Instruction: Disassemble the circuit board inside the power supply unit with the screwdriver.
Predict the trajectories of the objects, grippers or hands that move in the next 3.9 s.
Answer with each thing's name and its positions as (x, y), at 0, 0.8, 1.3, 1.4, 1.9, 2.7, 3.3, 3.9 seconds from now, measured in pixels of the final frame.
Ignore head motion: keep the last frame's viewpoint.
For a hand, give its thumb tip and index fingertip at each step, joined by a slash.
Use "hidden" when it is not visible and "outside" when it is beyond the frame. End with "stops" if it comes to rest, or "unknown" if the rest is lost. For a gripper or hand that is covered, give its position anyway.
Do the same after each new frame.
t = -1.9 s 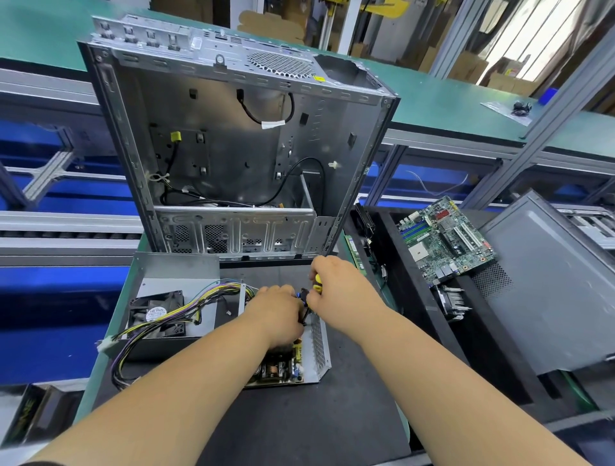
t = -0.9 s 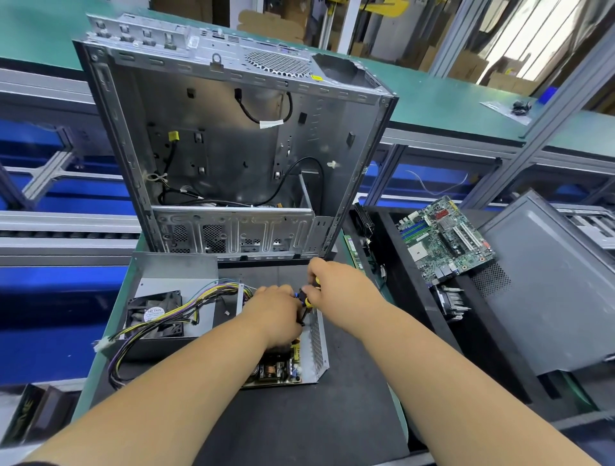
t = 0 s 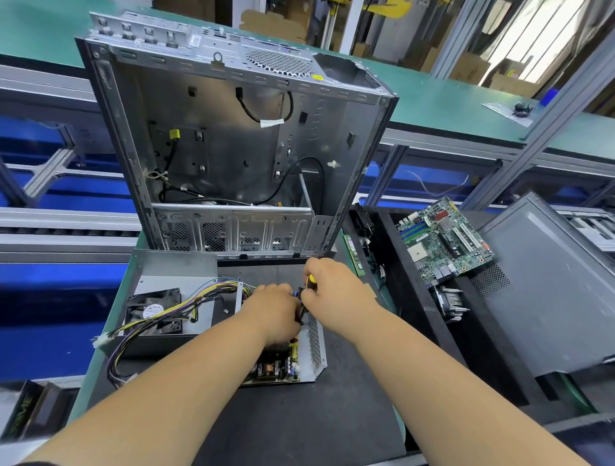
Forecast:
yellow and black screwdriver: (309, 288) (311, 289) (316, 288) (322, 287) (368, 275) (366, 271) (352, 264) (375, 267)
left hand: (298, 321)/(294, 313) (298, 317)/(298, 307) (298, 320)/(296, 311) (299, 323)/(298, 312) (299, 299)/(298, 288) (302, 312)/(304, 293) (307, 314)/(306, 294) (304, 304)/(301, 302)
right hand: (304, 285)/(308, 280) (292, 284)/(313, 281) (311, 279)/(317, 272) (319, 276)/(326, 273) (390, 265)/(387, 267) (388, 250)/(382, 260) (358, 243)/(361, 260) (375, 246)/(372, 253)

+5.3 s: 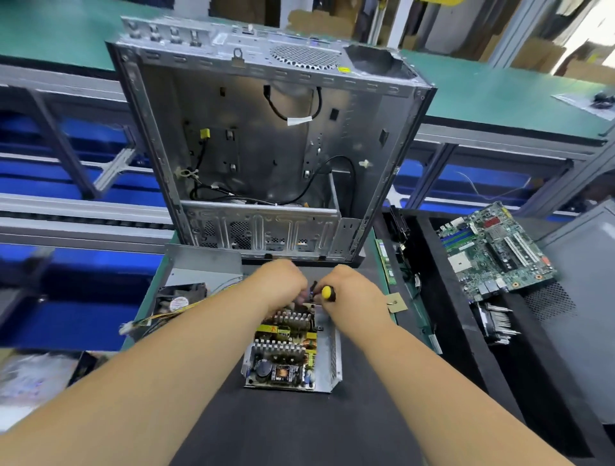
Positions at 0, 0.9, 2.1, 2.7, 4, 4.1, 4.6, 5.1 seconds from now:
yellow and black screwdriver: (325, 293) (329, 292) (348, 288) (341, 283) (390, 290) (397, 284) (361, 311) (334, 369)
power supply circuit board in its metal tray: (291, 342) (299, 349) (305, 347) (304, 347) (308, 347) (308, 348) (293, 359) (283, 365)
left hand: (300, 287)/(307, 290) (308, 304)/(312, 301) (316, 304)/(318, 297) (310, 312)/(316, 303) (291, 325)/(303, 315) (289, 329)/(299, 320) (262, 369)/(265, 351) (269, 419)/(274, 370)
right hand: (321, 295)/(313, 293) (317, 303)/(313, 304) (323, 295)/(324, 297) (322, 295)/(323, 297) (384, 302)/(377, 299) (385, 291)/(379, 286) (357, 303)/(344, 294) (329, 351)/(333, 355)

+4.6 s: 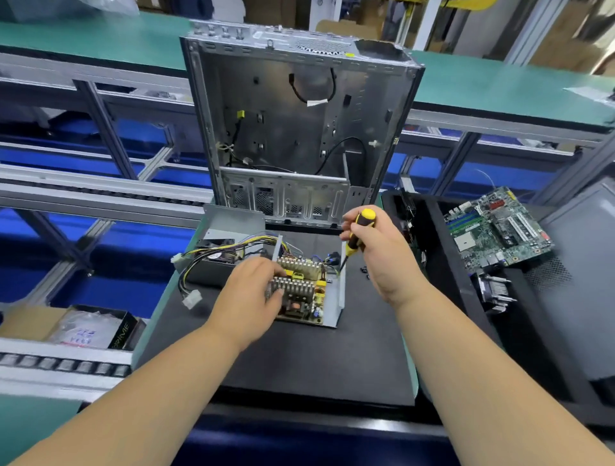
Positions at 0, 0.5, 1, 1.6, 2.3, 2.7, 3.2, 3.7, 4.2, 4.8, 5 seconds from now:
yellow and black screwdriver: (357, 236) (334, 286) (337, 294) (334, 292) (336, 289) (334, 290) (329, 288) stops
left hand: (279, 292)/(282, 278) (283, 326)/(289, 291) (321, 329)/(318, 281) (317, 318)/(312, 278) stops
right hand: (353, 231)/(344, 223) (331, 272)/(334, 276) (335, 282)/(338, 283) (331, 292)/(327, 269) (327, 281)/(333, 269) (331, 284)/(320, 261) (329, 276)/(335, 267) (341, 279)/(330, 260) (340, 280)/(335, 263) (338, 279)/(330, 261) (325, 282)/(328, 264)

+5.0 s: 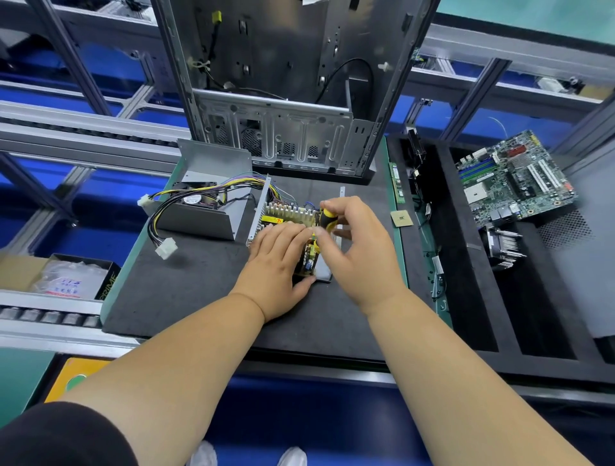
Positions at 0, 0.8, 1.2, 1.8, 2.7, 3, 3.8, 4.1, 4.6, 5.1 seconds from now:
yellow and black screwdriver: (320, 235) (326, 238) (327, 236) (322, 241) (328, 238) (328, 237) stops
right hand: (319, 229)/(324, 208) (324, 223)/(322, 203) (325, 228)/(327, 208) (333, 232)/(320, 212) (316, 233)/(316, 213) (319, 231)/(323, 229) (325, 225)/(330, 215) (314, 219)/(337, 219) (331, 232)/(330, 224) (328, 229)/(331, 217)

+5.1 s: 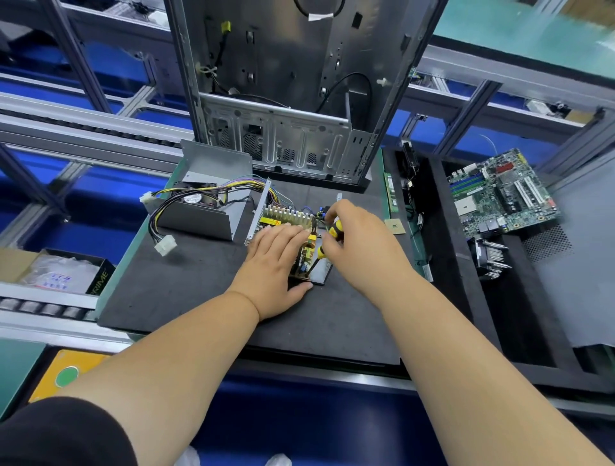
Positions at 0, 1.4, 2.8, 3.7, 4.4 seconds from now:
yellow and black screwdriver: (329, 240) (340, 245) (401, 163) (475, 200) (438, 184)
power supply circuit board in its metal tray: (291, 238) (294, 239) (295, 226) (295, 226) (316, 239)
left hand: (309, 283)/(304, 230) (304, 280)/(308, 241) (334, 178)/(342, 174) (375, 225)/(373, 225) (352, 194)/(354, 196)
right hand: (325, 231)/(328, 220) (335, 225)/(344, 229) (433, 151)/(427, 160) (501, 190)/(499, 199) (464, 164)/(458, 183)

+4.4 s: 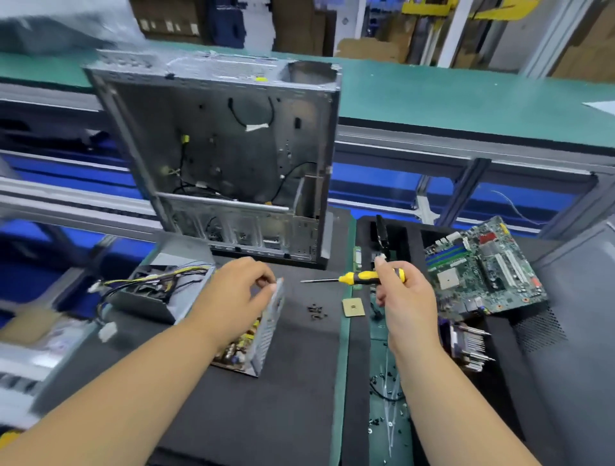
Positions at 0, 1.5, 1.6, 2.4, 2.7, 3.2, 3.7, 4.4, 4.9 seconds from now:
yellow and black screwdriver: (354, 278) (168, 345) (167, 345) (163, 345) (161, 340) (160, 338) (156, 338) (160, 335) (162, 333)
power supply circuit board in its metal tray: (245, 329) (240, 317) stops
left hand: (272, 286)/(272, 288) (187, 358)/(187, 330) stops
right hand: (379, 258)/(375, 276) (166, 331)/(172, 338) (166, 331)/(171, 340) (159, 339)/(163, 339) (157, 333)/(160, 331) (155, 316)/(169, 322) (140, 317)/(169, 322) (145, 315)/(171, 320) (155, 323)/(172, 320)

